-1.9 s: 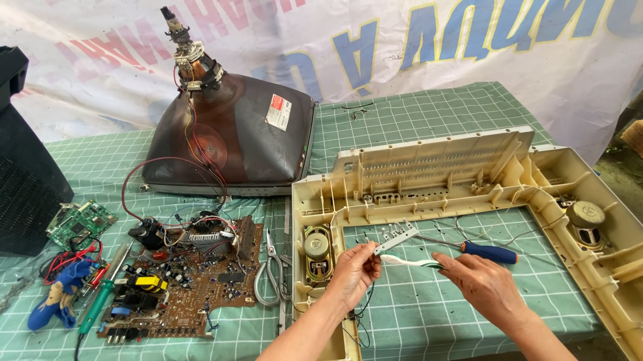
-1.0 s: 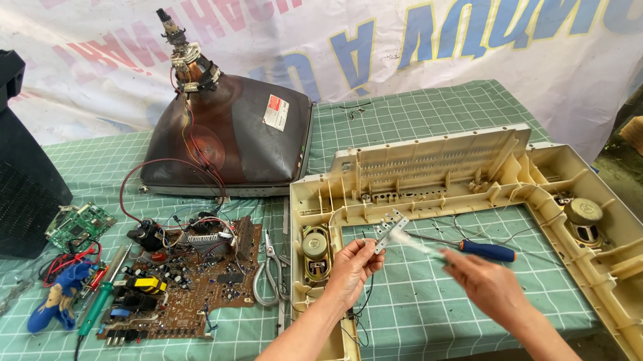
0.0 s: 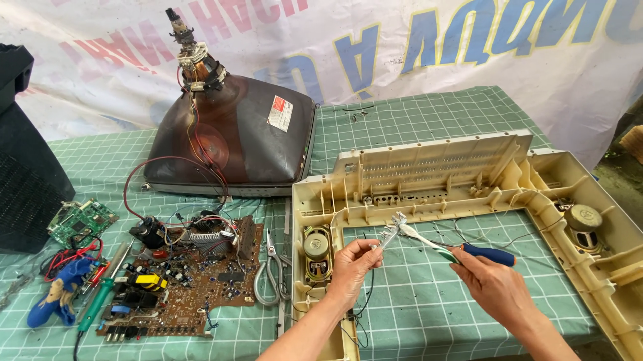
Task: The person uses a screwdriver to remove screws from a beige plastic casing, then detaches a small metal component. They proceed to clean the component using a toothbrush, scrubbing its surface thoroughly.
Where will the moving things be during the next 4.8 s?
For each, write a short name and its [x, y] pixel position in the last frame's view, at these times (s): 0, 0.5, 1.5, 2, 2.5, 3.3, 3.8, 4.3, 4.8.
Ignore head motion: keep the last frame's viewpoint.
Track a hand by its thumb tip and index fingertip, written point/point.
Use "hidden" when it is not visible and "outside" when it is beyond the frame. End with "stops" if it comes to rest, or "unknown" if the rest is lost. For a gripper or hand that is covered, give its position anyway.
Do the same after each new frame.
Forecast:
white and green toothbrush: [438, 250] [419, 272] [443, 248] [450, 241] [439, 251] [422, 259] [444, 242] [445, 244] [418, 264]
right hand: [453, 270]/[448, 250] [438, 285]/[429, 266] [457, 269]/[456, 250] [465, 263]/[466, 247] [452, 270]/[447, 262] [440, 275]/[436, 256] [459, 264]/[458, 249] [459, 266]/[455, 251] [438, 278]/[434, 260]

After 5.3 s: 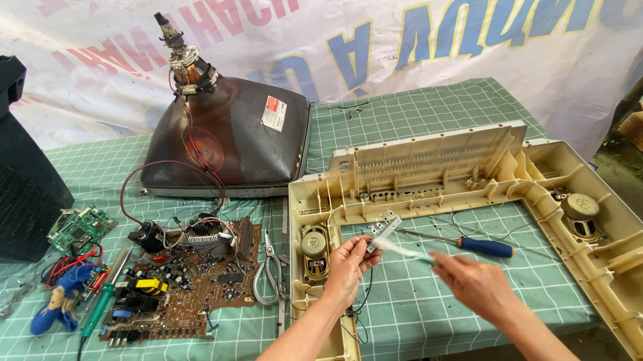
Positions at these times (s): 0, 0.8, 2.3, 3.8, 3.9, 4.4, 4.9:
small silver button strip: [385, 230] [406, 256] [423, 272] [393, 228] [391, 235] [393, 237] [404, 246]
white and green toothbrush: [419, 256] [433, 253] [440, 243] [424, 255] [437, 240] [442, 249] [431, 264]
left hand: [365, 243]/[371, 238] [382, 253]/[386, 242] [407, 285]/[415, 286] [385, 254]/[393, 250] [386, 256]/[393, 252] [378, 248]/[391, 257] [384, 252]/[395, 264]
right hand: [438, 267]/[434, 254] [435, 273]/[437, 252] [441, 266]/[435, 258] [443, 265]/[437, 251] [452, 257]/[446, 242] [462, 262]/[455, 248] [453, 270]/[447, 260]

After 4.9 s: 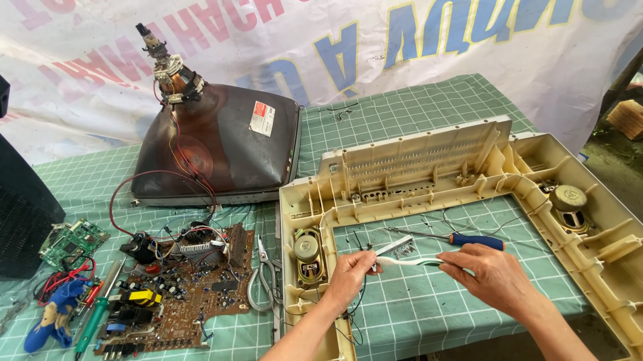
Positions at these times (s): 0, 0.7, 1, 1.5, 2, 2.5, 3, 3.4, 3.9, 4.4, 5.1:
small silver button strip: [395, 246] [387, 241] [384, 239] [385, 239] [390, 244] [388, 241] stops
white and green toothbrush: [423, 262] [436, 250] [428, 254] [423, 255] [419, 261] [420, 258] [434, 248] [423, 256] [448, 237] [452, 235] [431, 251]
right hand: [445, 267]/[438, 258] [457, 256]/[454, 249] [451, 260]/[448, 253] [447, 262]/[443, 253] [441, 267]/[438, 258] [443, 262]/[442, 256] [457, 253]/[457, 249] [448, 264]/[447, 257] [468, 250]/[470, 246] [472, 246]/[475, 242] [451, 258]/[455, 252]

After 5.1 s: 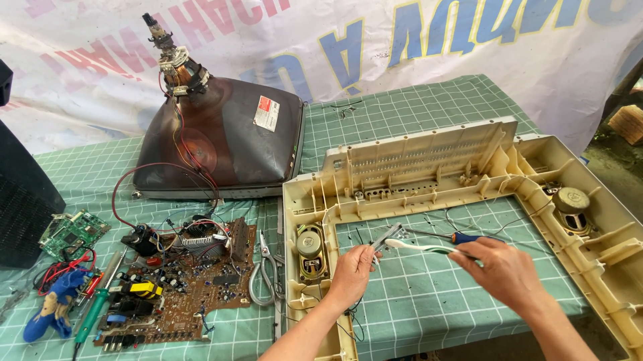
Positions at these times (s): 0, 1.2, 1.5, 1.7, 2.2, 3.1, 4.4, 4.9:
small silver button strip: [386, 236] [382, 231] [376, 228] [376, 229] [375, 227] [389, 236] [395, 249] [434, 181]
white and green toothbrush: [433, 249] [456, 224] [467, 214] [439, 253] [425, 274] stops
left hand: [373, 249]/[380, 261] [366, 245]/[376, 257] [362, 243]/[373, 253] [362, 240]/[371, 250] [363, 241]/[367, 244] [376, 250]/[371, 242] [379, 260]/[377, 248] [376, 265]/[374, 245]
right hand: [452, 256]/[456, 250] [477, 241]/[481, 235] [485, 235]/[489, 232] [459, 258]/[460, 259] [447, 260]/[446, 251] [449, 254]/[449, 248] [407, 250]/[399, 243] [446, 187]/[441, 178]

